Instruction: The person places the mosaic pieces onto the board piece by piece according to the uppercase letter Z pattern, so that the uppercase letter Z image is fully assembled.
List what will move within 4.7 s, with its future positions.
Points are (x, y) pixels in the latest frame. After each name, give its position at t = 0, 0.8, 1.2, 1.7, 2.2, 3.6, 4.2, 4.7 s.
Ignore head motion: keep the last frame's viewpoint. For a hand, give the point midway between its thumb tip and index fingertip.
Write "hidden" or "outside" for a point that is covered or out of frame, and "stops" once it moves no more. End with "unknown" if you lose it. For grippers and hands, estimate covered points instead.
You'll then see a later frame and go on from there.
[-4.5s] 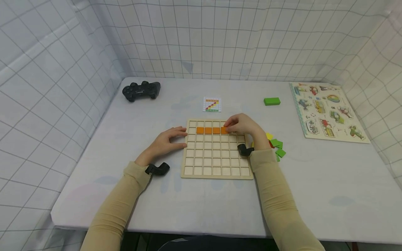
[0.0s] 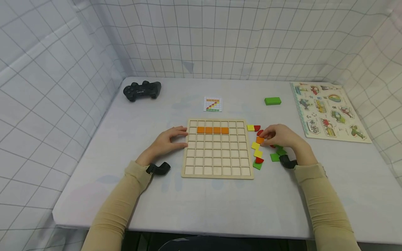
orange square tile: (260, 140) (254, 136) (243, 132) (235, 129) stops
right hand: (254, 141) (250, 135) (238, 131) (230, 127) (228, 129) (242, 126) stops

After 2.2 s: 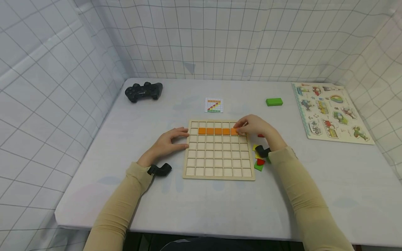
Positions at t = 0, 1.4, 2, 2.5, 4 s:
yellow square tile: hidden (251, 128) (251, 128) (252, 129) (241, 133)
right hand: (229, 130) (243, 127) (244, 128) (244, 128) (236, 132)

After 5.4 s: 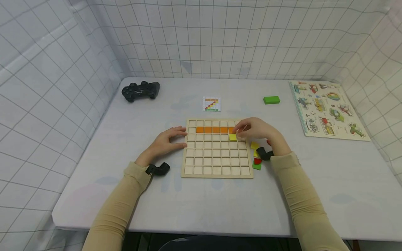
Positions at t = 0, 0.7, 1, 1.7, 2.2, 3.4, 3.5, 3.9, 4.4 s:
right hand: (230, 133) (248, 121) (256, 119) (261, 126) (261, 129) (261, 132) (261, 133) (260, 133) (254, 133)

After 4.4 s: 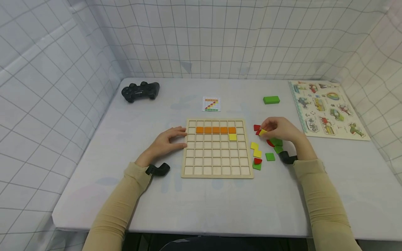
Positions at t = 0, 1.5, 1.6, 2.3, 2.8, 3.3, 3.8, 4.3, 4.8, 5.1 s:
yellow square tile: (263, 132) (225, 144) stops
right hand: (254, 133) (218, 142) (218, 143) (219, 142) (230, 131) (244, 128) (244, 134) (244, 140) (244, 142) (245, 143)

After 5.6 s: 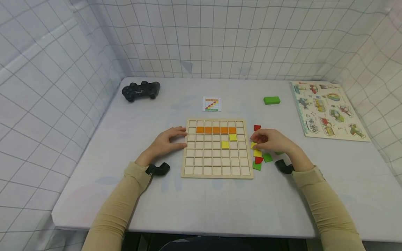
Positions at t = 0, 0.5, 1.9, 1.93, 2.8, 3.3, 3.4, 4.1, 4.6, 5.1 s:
yellow square tile: (254, 146) (255, 145) (233, 143) (232, 143) (216, 151) stops
right hand: (245, 144) (246, 145) (227, 142) (225, 142) (210, 149) (211, 151) (211, 151) (214, 145) (231, 129) (251, 130)

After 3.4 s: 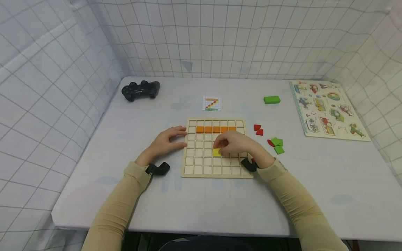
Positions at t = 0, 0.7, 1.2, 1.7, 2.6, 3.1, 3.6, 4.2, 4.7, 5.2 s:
right hand: (211, 151) (214, 144) (231, 129) (251, 129) (249, 144) (249, 148) (249, 150) (249, 152) (249, 153) (250, 149)

